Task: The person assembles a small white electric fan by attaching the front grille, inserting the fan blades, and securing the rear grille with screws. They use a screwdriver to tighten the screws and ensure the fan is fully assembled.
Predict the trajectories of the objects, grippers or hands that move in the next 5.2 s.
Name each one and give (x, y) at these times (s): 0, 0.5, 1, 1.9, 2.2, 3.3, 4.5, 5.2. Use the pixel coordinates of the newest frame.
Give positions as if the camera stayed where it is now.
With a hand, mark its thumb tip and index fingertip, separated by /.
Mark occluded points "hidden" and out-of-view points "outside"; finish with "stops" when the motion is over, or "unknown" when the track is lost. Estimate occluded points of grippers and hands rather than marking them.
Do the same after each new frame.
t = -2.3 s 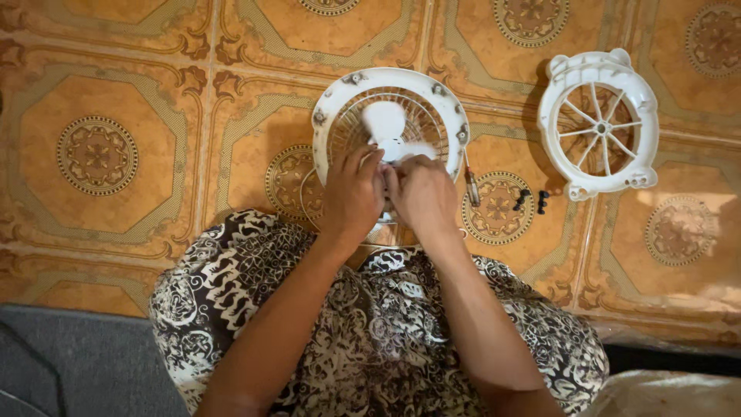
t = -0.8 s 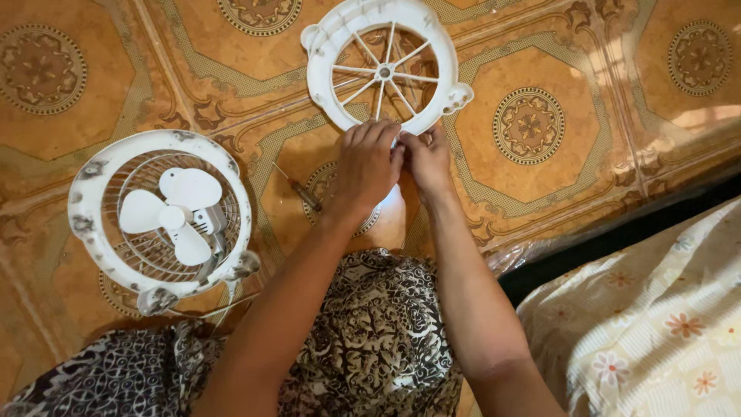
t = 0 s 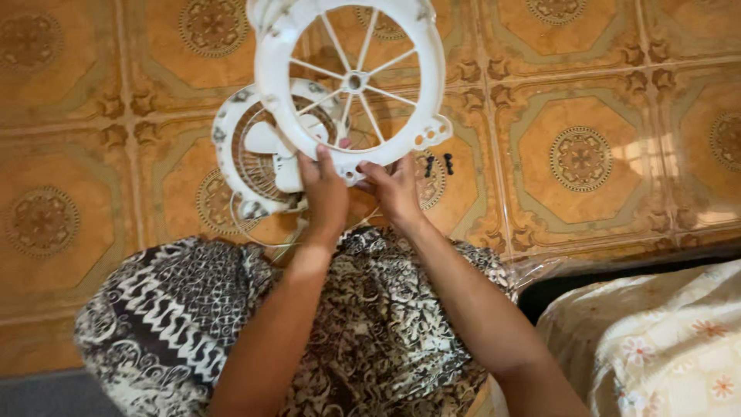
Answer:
white bear-shaped front grille: (355, 81) (291, 100) (339, 98) (353, 88) (312, 94) (230, 110) (254, 91) (256, 90)
small black paw insert: (448, 163) (448, 163) (448, 163) (462, 122) (375, 143) (299, 179) (273, 186) (263, 193)
left hand: (321, 146)/(319, 134) (253, 159)/(256, 143) (293, 149)/(298, 138) (300, 140)/(308, 130) (256, 148)/(276, 135) (179, 174)/(202, 156) (233, 165)/(237, 145) (230, 164)/(234, 141)
right hand: (363, 164)/(370, 151) (357, 188)/(350, 180) (449, 159)/(455, 152) (457, 129)/(465, 135) (388, 148)/(391, 144) (318, 180)/(312, 167) (291, 183)/(282, 173) (283, 187)/(283, 176)

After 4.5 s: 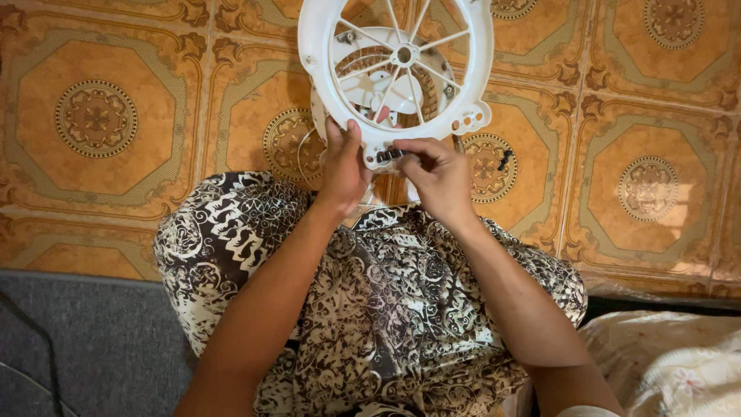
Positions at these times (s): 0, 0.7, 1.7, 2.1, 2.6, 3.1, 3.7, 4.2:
white bear-shaped front grille: (404, 56) (409, 56) (417, 55) (423, 59) (410, 66) (404, 62) stops
left hand: (350, 123)/(353, 104) (351, 120)/(353, 99) (362, 125)/(356, 104) (363, 130)/(363, 109) (376, 136)/(373, 127) (370, 134)/(365, 123) stops
right hand: (402, 156)/(396, 144) (393, 158)/(395, 147) (391, 159)/(390, 155) (391, 159)/(388, 156) (389, 164)/(386, 168) (389, 159)/(387, 159) (394, 157)/(387, 150) (392, 157)/(390, 156)

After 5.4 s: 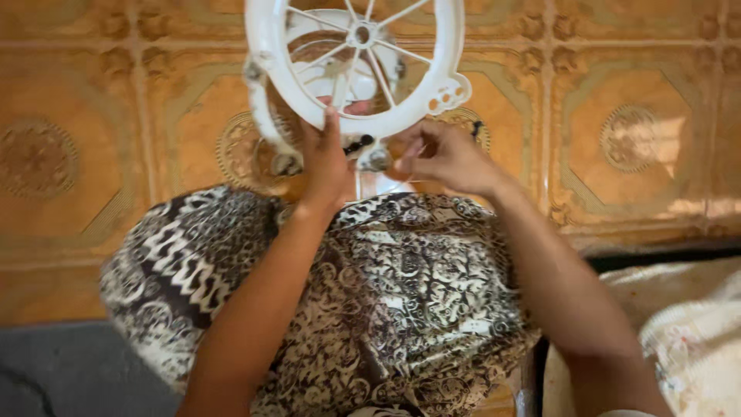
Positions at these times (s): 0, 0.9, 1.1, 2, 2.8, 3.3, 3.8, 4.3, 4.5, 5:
white bear-shaped front grille: (362, 35) (413, 62) (407, 62) (339, 68) (331, 61) (333, 62) (335, 58) (336, 56) (339, 55) (335, 48)
small black paw insert: (358, 144) (379, 156) (374, 155) (318, 166) (312, 163) (318, 172) (317, 159) (322, 156) (321, 155) (317, 152)
small black paw insert: (475, 130) (505, 118) (510, 116) (399, 149) (397, 139) (401, 137) (398, 136) stops
left hand: (329, 111)/(334, 100) (363, 113)/(354, 96) (356, 112)/(348, 93) (287, 125)/(287, 102) (276, 123)/(273, 99) (281, 124)/(276, 98) (301, 128)/(284, 102) (314, 161)/(279, 98) (312, 160)/(275, 92) (305, 157)/(269, 89)
right hand: (407, 163)/(405, 142) (462, 147)/(467, 138) (502, 127)/(503, 118) (413, 144)/(412, 138) (405, 140)/(410, 128) (406, 135)/(418, 126) (405, 134)/(418, 125) (407, 132)/(419, 123) stops

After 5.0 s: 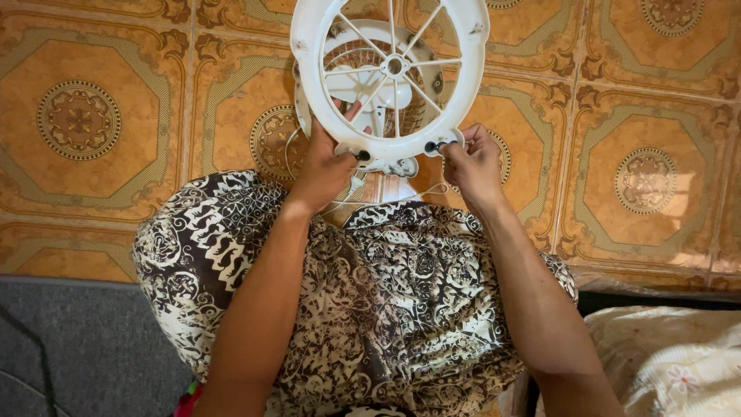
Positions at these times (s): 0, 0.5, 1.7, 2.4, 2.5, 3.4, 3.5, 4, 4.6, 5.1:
white bear-shaped front grille: (394, 66) (387, 63) (429, 66) (461, 44) (464, 39) (384, 67) (385, 72) (381, 92) stops
small black paw insert: (361, 155) (354, 151) (353, 124) (399, 98) (398, 81) (334, 154) stops
small black paw insert: (438, 146) (431, 144) hidden hidden hidden (421, 152) (419, 156) (414, 169) (411, 164) (414, 162)
left hand: (349, 159)/(329, 94) (343, 153)/(330, 96) (476, 136)/(469, 96) (483, 115)/(485, 87) (472, 112)/(475, 87) (300, 79)/(305, 56) (303, 81)/(308, 60) (314, 94)/(313, 84) (312, 98)/(307, 89) (313, 96)/(306, 84)
right hand: (445, 146)/(458, 141) (441, 144)/(449, 141) (461, 136)/(455, 133) (442, 133)/(454, 106) (438, 133)/(445, 109) (447, 113)/(441, 101) (446, 115)/(436, 112) (434, 131)/(431, 125) (430, 126)/(434, 111) (431, 127)/(440, 105)

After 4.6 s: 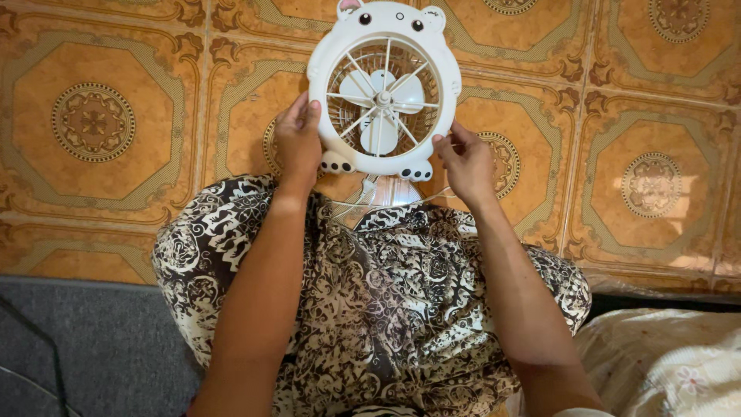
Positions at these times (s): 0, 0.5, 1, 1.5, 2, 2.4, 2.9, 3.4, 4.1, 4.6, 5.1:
small black paw insert: (335, 166) (337, 165) (338, 165) (345, 165) (352, 163) (355, 161) (352, 162) (345, 158) stops
left hand: (316, 105)/(310, 94) (318, 103)/(310, 90) (319, 102)/(309, 93) (316, 96)/(314, 83) (347, 115)/(315, 95) (349, 119)/(312, 95) (335, 105)/(314, 94) (329, 96)/(314, 85) (332, 92)/(317, 78) (330, 95)/(321, 86) (332, 92)/(313, 74)
right hand: (437, 137)/(441, 120) (438, 137)/(447, 113) (439, 134)/(448, 112) (424, 146)/(461, 111) (410, 149)/(466, 108) (410, 141)/(468, 107) (424, 137)/(461, 108) (423, 142)/(457, 112) (415, 151)/(448, 116) (428, 146)/(449, 120) (429, 147)/(449, 120)

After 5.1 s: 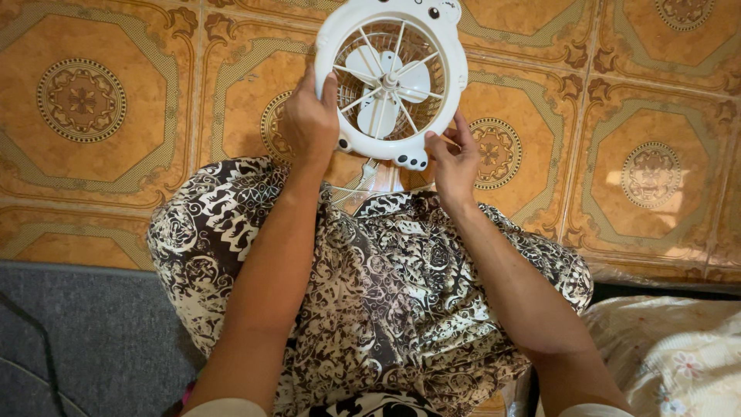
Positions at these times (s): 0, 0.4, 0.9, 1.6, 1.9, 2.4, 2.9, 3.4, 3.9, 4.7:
white bear-shaped front grille: (389, 81) (391, 82) (389, 82) (390, 78) (388, 78) (387, 83) (387, 87) (386, 94) (386, 98) (391, 77)
white fan body with blades and rear grille: (388, 86) (390, 86) (388, 86) (389, 83) (387, 83) (386, 89) (386, 94) (386, 98) (386, 101) (389, 81)
small black paw insert: (343, 142) (345, 143) (344, 143) (340, 141) (339, 141) (340, 150) (339, 153) (337, 161) (339, 167) (351, 144)
left hand: (332, 76)/(312, 58) (335, 75)/(313, 61) (334, 84)/(313, 71) (337, 84)/(320, 80) (333, 83)/(316, 78) (325, 84)/(326, 89) (325, 85)/(318, 96) outside/(338, 25) (361, 8)/(346, 29) (339, 58)/(336, 89)
right hand: (431, 135)/(452, 107) (431, 134)/(454, 106) (426, 137)/(458, 108) (415, 137)/(458, 102) (416, 137)/(459, 103) (434, 121)/(434, 122) (436, 123)/(436, 128) (450, 30)/(457, 50) (428, 22)/(448, 51) (386, 100)/(394, 72)

